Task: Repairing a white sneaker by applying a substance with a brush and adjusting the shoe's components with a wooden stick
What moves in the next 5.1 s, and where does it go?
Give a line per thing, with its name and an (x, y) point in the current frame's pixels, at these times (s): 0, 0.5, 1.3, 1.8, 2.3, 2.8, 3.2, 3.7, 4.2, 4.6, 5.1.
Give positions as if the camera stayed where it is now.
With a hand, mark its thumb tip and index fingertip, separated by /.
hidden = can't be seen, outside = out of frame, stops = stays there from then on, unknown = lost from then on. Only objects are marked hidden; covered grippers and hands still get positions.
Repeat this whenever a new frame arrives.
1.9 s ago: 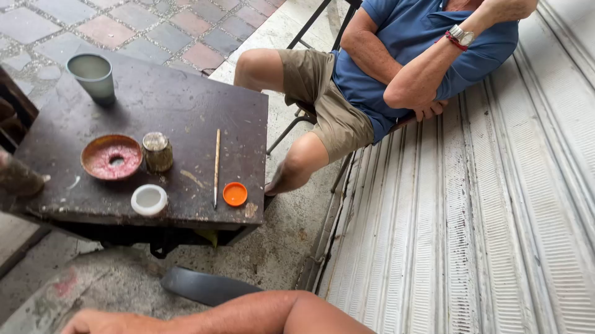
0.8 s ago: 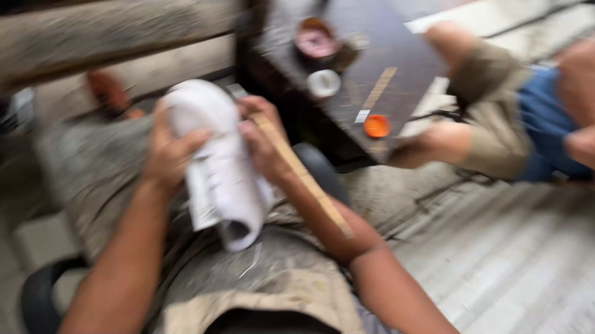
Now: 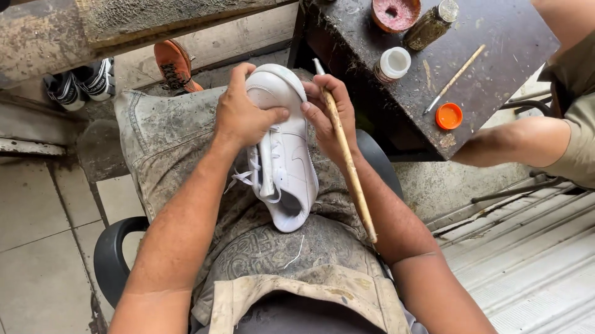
white sneaker: (283, 148) (288, 147) (286, 145) (277, 148) (270, 149) stops
large wooden paintbrush: (346, 151) (358, 148) (403, 149) (405, 150) (392, 138) (394, 135) (365, 146) (379, 136) (382, 136) (386, 133) (372, 144)
left hand: (285, 114)/(255, 72) (295, 93)/(272, 76) (280, 83)/(261, 82) (272, 82)/(255, 71) (258, 88)/(240, 77) (249, 91)/(232, 79) (254, 89)/(236, 77) stops
right hand: (303, 107)/(317, 81) (314, 98)/(333, 78) (360, 87)/(360, 71) (369, 121)/(354, 93) (363, 124)/(357, 86) (371, 113)/(361, 84) (319, 116)/(311, 101) (354, 102)/(348, 79) (342, 91)/(336, 78) (360, 98)/(363, 75) (331, 101)/(331, 85)

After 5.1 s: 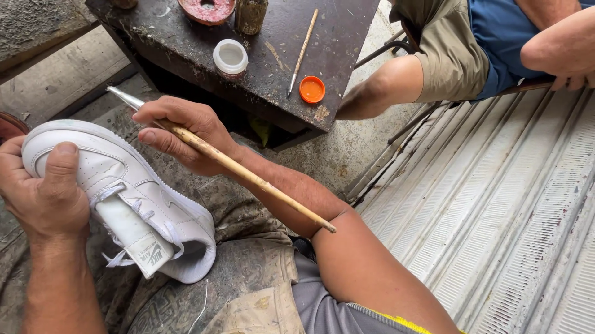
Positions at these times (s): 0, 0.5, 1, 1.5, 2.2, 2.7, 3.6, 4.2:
white sneaker: (125, 200) (127, 200) (132, 201) (143, 198) (142, 193) (149, 185) (154, 186) (151, 182)
large wooden paintbrush: (221, 160) (223, 157) (205, 154) (209, 155) (113, 190) (54, 220) outside (125, 116)
left hand: (67, 146)/(38, 140) (70, 147)/(42, 141) (85, 153)/(51, 137) (103, 154)/(63, 127) (111, 143)/(73, 121) (114, 136)/(79, 122) (104, 120)/(90, 125) (114, 105)/(104, 107)
right hand: (145, 135)/(136, 117) (148, 137)/(138, 121) (146, 140)/(143, 94) (149, 148)/(140, 109) (147, 121)/(143, 93) (153, 114)/(150, 92) (160, 114)/(154, 90) (256, 55)/(250, 48)

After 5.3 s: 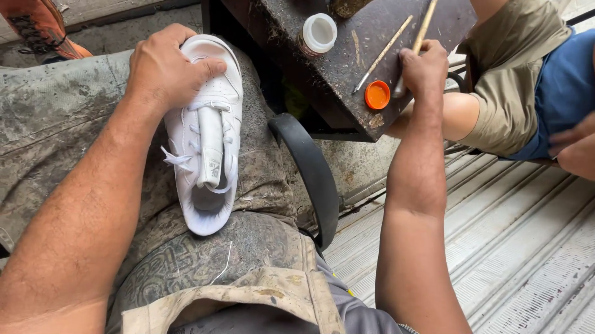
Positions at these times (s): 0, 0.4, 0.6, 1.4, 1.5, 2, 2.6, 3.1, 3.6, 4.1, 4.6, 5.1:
thin wooden paintbrush: (383, 54) (383, 50) (386, 37) (384, 33) (378, 29) (401, 36) (377, 72) (321, 80) (267, 86) (261, 81) (263, 88) (265, 84)
left hand: (221, 63)/(200, 47) (218, 64)/(198, 51) (219, 64)/(200, 51) (228, 67)/(188, 58) (227, 71)/(189, 58) (224, 75)/(192, 63) (223, 74)/(193, 59) (222, 75)/(194, 48) (226, 74)/(199, 55) stops
right hand: (406, 52)/(415, 49) (374, 53)/(380, 48) (386, 50)/(395, 36) (345, 32)/(355, 28) (341, 31)/(349, 26) (371, 34)/(385, 27) (372, 49)/(361, 47) (284, 68)/(291, 68) (236, 69)/(239, 75) (228, 65)/(233, 72) stops

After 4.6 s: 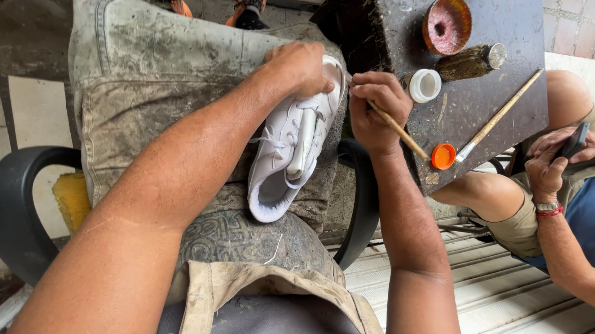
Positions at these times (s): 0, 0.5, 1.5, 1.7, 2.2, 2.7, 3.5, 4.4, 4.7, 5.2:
white sneaker: (294, 139) (292, 141) (293, 144) (292, 145) (292, 142) (292, 142) (305, 152) (310, 166) (313, 170) (306, 162)
thin wooden paintbrush: (388, 118) (389, 115) (391, 115) (385, 125) (385, 118) (385, 123) hidden (431, 76) (418, 126) (418, 178)
left hand: (335, 92)/(313, 63) (334, 91)/(315, 61) (336, 95)/(315, 62) (335, 95)/(315, 60) (336, 93)/(315, 60) (335, 94)/(314, 60) (358, 98)/(350, 70) (379, 143)/(358, 101) (382, 159)/(368, 111) (364, 141)/(354, 98)
right hand: (353, 86)/(354, 96) (354, 86)/(358, 97) (357, 87)/(361, 97) (356, 93)/(358, 103) (356, 89)/(358, 101) (354, 92)/(355, 102) (421, 91)/(410, 79) (393, 99)/(373, 103) (381, 170)/(389, 91) (379, 177)/(386, 138)

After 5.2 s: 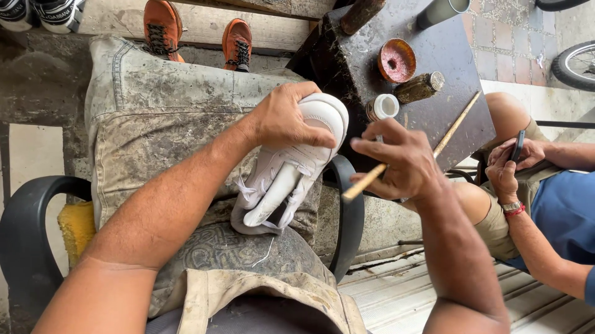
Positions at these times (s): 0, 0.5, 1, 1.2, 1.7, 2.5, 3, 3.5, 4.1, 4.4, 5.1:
white sneaker: (288, 167) (280, 154) (277, 153) (276, 154) (276, 155) (281, 156) stops
thin wooden paintbrush: (379, 171) (375, 93) (456, 118) (437, 114) (445, 124) (418, 144) (360, 131) (351, 136) (331, 155) (335, 154) (351, 141)
left hand: (333, 145)/(322, 113) (318, 107)/(301, 82) (305, 104)/(291, 85) (305, 108)/(287, 83) (305, 110)/(288, 86) (302, 108)/(293, 92) (309, 108)/(294, 92) (309, 107)/(293, 91) (300, 110)/(296, 92) (298, 107)/(295, 93) (306, 111)/(293, 92)
right hand: (349, 174)/(350, 141) (347, 111)/(343, 102) (425, 108)/(418, 109) (406, 110)/(407, 105) (424, 118)/(431, 113) (390, 131)/(400, 130) (332, 112)/(331, 116) (328, 116)/(325, 121) (324, 125)/(316, 131) (325, 122)/(316, 128) (326, 124)/(325, 129)

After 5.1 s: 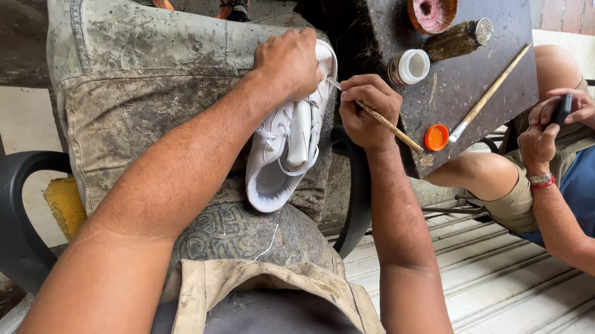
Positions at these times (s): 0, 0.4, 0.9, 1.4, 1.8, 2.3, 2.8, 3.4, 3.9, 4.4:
thin wooden paintbrush: (376, 115) (374, 110) (378, 109) (506, 111) (466, 81) (457, 98) (455, 111) (385, 108) (394, 103) (383, 110)
left hand: (321, 74)/(306, 50) (319, 75)/(306, 50) (321, 74)/(306, 45) (322, 110)/(296, 33) (311, 109)/(292, 46) (311, 109)/(291, 46) (307, 102)/(295, 36) (305, 106)/(298, 38) stops
right hand: (347, 92)/(345, 99) (347, 82)/(343, 91) (351, 94)/(350, 100) (462, 88)/(467, 86) (434, 72)/(436, 70) (452, 87)/(460, 86) (461, 88)/(449, 89) (348, 95)/(349, 97) (352, 90)/(353, 96) (349, 91)/(347, 97)

